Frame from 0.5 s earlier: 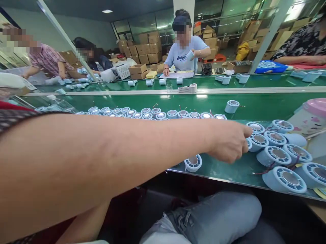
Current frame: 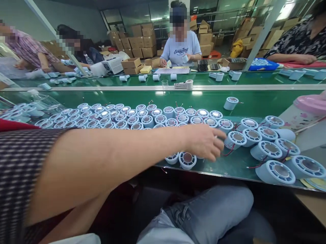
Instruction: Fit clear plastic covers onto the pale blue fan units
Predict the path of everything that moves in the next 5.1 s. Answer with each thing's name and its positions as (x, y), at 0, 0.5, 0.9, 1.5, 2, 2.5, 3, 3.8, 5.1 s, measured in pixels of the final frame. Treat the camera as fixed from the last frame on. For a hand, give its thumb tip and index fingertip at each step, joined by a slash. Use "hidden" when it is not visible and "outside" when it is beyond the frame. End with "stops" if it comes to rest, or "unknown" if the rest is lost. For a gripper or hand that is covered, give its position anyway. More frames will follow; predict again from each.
pale blue fan unit: hidden (196, 196) (220, 194) (233, 203) (245, 210) (249, 221) (252, 225) (322, 220) outside
clear plastic cover: hidden (246, 228) (276, 225) (247, 220) (252, 218) (258, 229) (261, 234) outside outside
left hand: (210, 128)/(211, 135) (204, 178)/(206, 186) (235, 182)/(232, 193) (239, 234)/(247, 203) (247, 227)/(255, 202) outside/(266, 209) outside/(268, 214) outside outside

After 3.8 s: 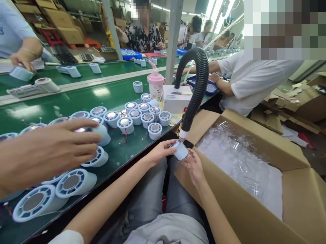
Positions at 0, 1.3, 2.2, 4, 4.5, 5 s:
pale blue fan unit: (179, 150) (168, 193) (163, 194) hidden hidden hidden
clear plastic cover: (182, 153) (174, 194) (168, 195) hidden hidden hidden
left hand: (180, 150)/(182, 141) (161, 224)/(172, 180) (157, 221)/(167, 174) outside outside (91, 199)/(98, 185)
right hand: (189, 151)/(187, 150) (180, 173)/(175, 191) (174, 212)/(170, 179) unknown

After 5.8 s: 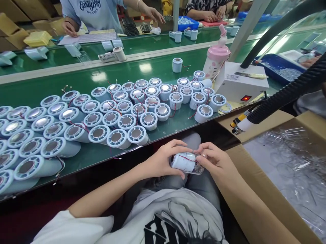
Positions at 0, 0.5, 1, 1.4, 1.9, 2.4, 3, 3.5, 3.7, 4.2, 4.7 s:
pale blue fan unit: (184, 162) (187, 159) (189, 163) (190, 163) (197, 151) (228, 137) (226, 145) (219, 161) (216, 156) (213, 161) (211, 163)
clear plastic cover: (194, 165) (192, 160) (194, 164) (195, 165) (202, 156) (229, 142) (228, 149) (224, 166) (224, 166) (226, 171) (224, 175)
left hand: (188, 181)/(194, 153) (187, 169)/(192, 145) (187, 183)/(195, 148) (187, 183)/(195, 148) (196, 161)/(199, 136) (236, 132)/(232, 132) (222, 148)/(220, 134) (212, 172)/(212, 146) (214, 167)/(213, 144) (218, 165)/(216, 153) (204, 147)/(215, 154)
right hand: (197, 156)/(203, 168) (197, 171)/(194, 157) (199, 173)/(196, 156) (200, 167)/(197, 155) (212, 149)/(203, 149) (236, 137)/(223, 138) (243, 144)/(226, 147) (239, 160)/(224, 161) (240, 160)/(226, 160) (242, 163)/(226, 163) (241, 167)/(224, 167)

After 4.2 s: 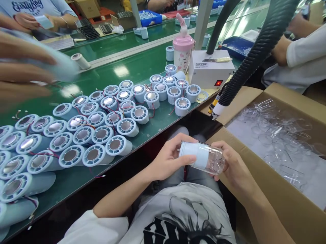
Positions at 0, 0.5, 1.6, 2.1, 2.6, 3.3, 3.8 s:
pale blue fan unit: (194, 155) (192, 158) (189, 163) (189, 168) (188, 169) (187, 170) (185, 163)
clear plastic cover: (210, 160) (209, 165) (195, 164) (195, 169) (195, 170) (194, 171) (190, 164)
left hand: (199, 158)/(197, 145) (182, 144)/(196, 147) (187, 188)/(192, 145) (185, 192)/(195, 151) (183, 193)/(195, 153) (183, 194)/(194, 157) (186, 180)/(186, 150)
right hand: (221, 149)/(210, 152) (220, 153)/(208, 156) (201, 178)/(200, 159) (201, 174)/(197, 157) (203, 162)/(198, 161) (199, 152)/(197, 168) (201, 159)/(196, 157)

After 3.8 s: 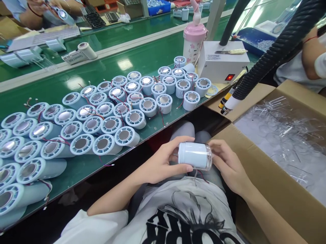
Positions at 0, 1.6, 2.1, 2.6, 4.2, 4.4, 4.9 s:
pale blue fan unit: (193, 155) (199, 162) (199, 162) (211, 165) (198, 142) (196, 143) (216, 174)
clear plastic cover: (199, 157) (202, 163) (203, 162) (214, 166) hidden hidden (222, 179)
left hand: (196, 171)/(195, 142) (198, 186)/(202, 149) (200, 187)/(197, 147) (213, 191)/(208, 151) (206, 143)/(205, 143) (203, 142)/(202, 142) (213, 179)/(219, 162)
right hand: (209, 152)/(204, 150) (215, 148)/(198, 152) unknown

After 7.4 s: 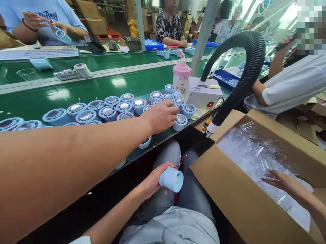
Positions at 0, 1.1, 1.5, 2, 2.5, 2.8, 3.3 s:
pale blue fan unit: (171, 179) (166, 182) (174, 178) (178, 185) (176, 188) stops
clear plastic cover: hidden (175, 184) (178, 179) (183, 186) (181, 188) stops
left hand: (175, 163)/(181, 163) (172, 202)/(173, 170) (176, 192)/(176, 163) (178, 212)/(181, 167) (175, 216)/(180, 171) stops
right hand: (267, 168)/(265, 178) (176, 175)/(180, 186) (183, 193)/(178, 175) (189, 200)/(185, 176) (188, 196)/(183, 176) (186, 184)/(183, 176) (184, 170)/(184, 190)

